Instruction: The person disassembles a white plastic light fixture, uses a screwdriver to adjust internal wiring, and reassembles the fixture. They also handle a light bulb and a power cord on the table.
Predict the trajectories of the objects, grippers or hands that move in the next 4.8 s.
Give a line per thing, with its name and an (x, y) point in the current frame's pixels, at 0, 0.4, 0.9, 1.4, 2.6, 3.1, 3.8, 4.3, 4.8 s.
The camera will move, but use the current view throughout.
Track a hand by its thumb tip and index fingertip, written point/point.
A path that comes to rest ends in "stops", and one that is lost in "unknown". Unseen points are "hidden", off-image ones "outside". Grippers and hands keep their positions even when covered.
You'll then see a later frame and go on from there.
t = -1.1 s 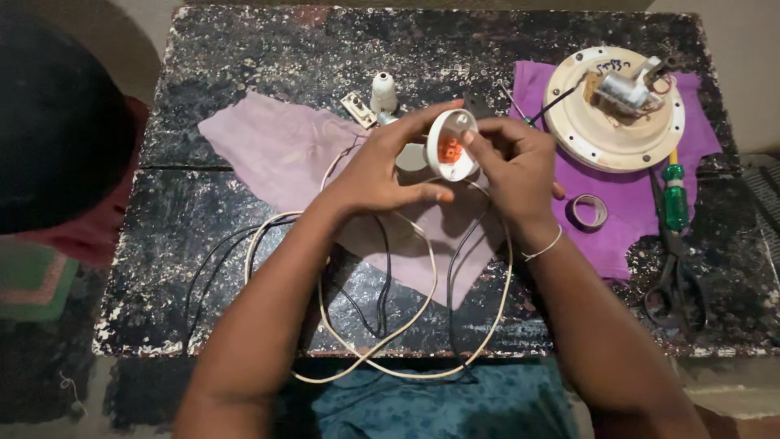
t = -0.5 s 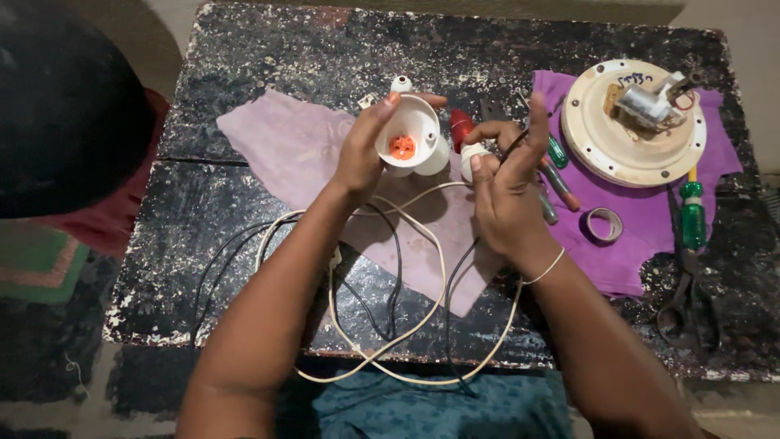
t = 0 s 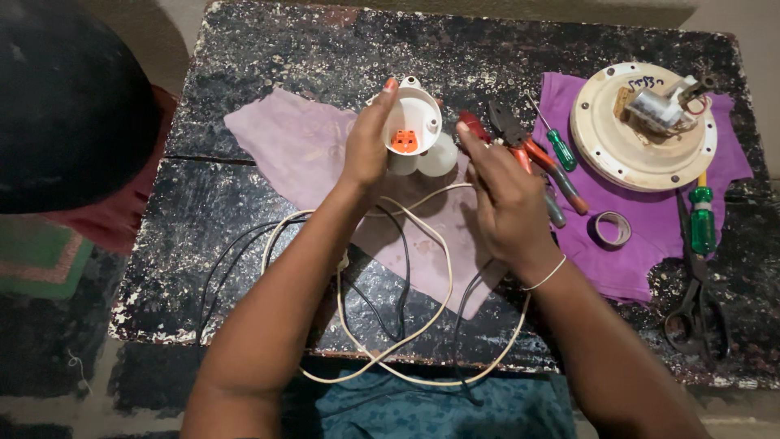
white plastic bulb holder with orange terminal: (411, 123) (413, 124) (412, 123) (410, 121) (422, 144) (426, 135) (445, 148) (382, 127) (407, 133)
black electrical wire: (467, 296) (467, 296) (481, 292) (486, 294) (479, 291) (477, 300) (475, 300) (492, 260) (407, 274)
left hand: (386, 86)/(427, 102) (387, 86)/(420, 112) (369, 80)/(432, 98) (366, 88)/(397, 79) (361, 110)/(449, 115) (385, 116)/(440, 100) (419, 142)/(458, 119) (330, 124)/(388, 92) (351, 100)/(422, 103)
right hand: (477, 175)/(463, 124) (487, 166)/(481, 142) (499, 173)/(482, 143) (491, 185)/(476, 143) (496, 168)/(485, 141) (466, 201)/(458, 163) (466, 200)/(451, 171) (544, 134)/(520, 133) (553, 148)/(569, 144)

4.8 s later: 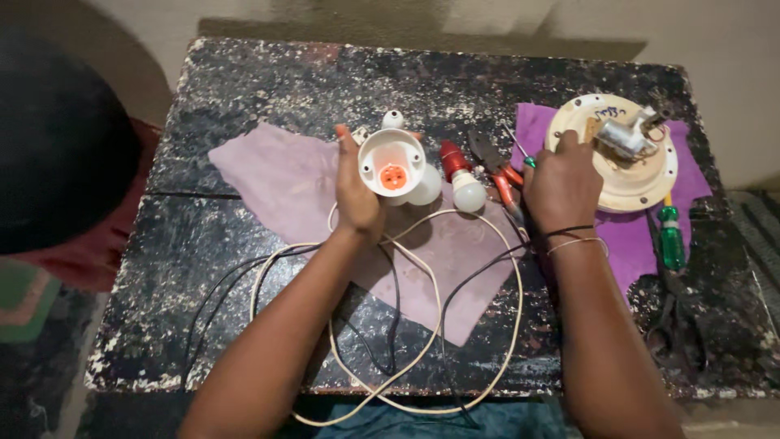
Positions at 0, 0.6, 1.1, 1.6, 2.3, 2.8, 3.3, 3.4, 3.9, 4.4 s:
white plastic bulb holder with orange terminal: (391, 163) (400, 167) (410, 179) (420, 185) stops
small green-handled screwdriver: (528, 160) (539, 132) (486, 175) (477, 177) (470, 183) (472, 187) (473, 194) (468, 198) (472, 205) (468, 200)
left hand: (336, 134)/(405, 135) (358, 139)/(409, 139) (363, 141)/(411, 159) (378, 147)/(425, 175) (382, 145)/(430, 171) (390, 145)/(432, 174) (377, 145)/(429, 162) (375, 145)/(429, 161) (372, 153)/(428, 160) (372, 148)/(432, 173)
right hand: (526, 173)/(541, 169) (537, 143)/(545, 135) (509, 177)/(540, 152) (501, 186)/(527, 157) (491, 192)/(519, 168) (488, 201)/(515, 175) (501, 208)/(535, 185) (499, 210)/(532, 185) (506, 221)/(547, 200) (495, 210)/(535, 183)

